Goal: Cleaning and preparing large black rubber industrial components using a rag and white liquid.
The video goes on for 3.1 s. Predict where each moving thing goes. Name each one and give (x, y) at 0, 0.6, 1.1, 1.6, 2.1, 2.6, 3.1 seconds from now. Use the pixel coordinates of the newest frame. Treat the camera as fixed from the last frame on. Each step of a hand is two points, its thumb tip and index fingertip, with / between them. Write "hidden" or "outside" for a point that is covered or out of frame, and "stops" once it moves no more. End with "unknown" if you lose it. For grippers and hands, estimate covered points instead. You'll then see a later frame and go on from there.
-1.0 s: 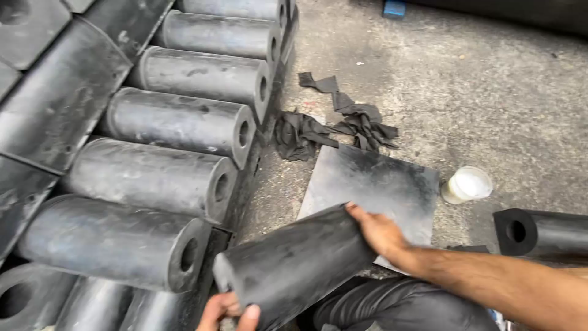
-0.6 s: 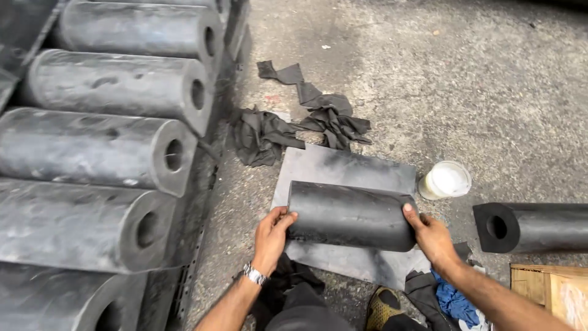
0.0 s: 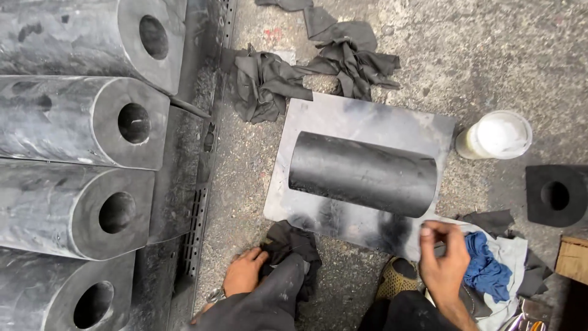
dark gray rag: (290, 248) (334, 279) (444, 222) (353, 208) (397, 170) (335, 153) (384, 142)
left hand: (262, 277)/(266, 250) (321, 298)/(336, 256) (352, 196)/(352, 180) (332, 214)/(340, 178) (370, 140)/(368, 137) (324, 194)/(313, 155) (320, 191)/(290, 149)
right hand: (432, 227)/(437, 224) (377, 307)/(387, 287) (522, 307)/(558, 293) (369, 231)/(384, 195) (455, 156)/(467, 146) (343, 155)/(360, 132) (395, 145)/(400, 141)

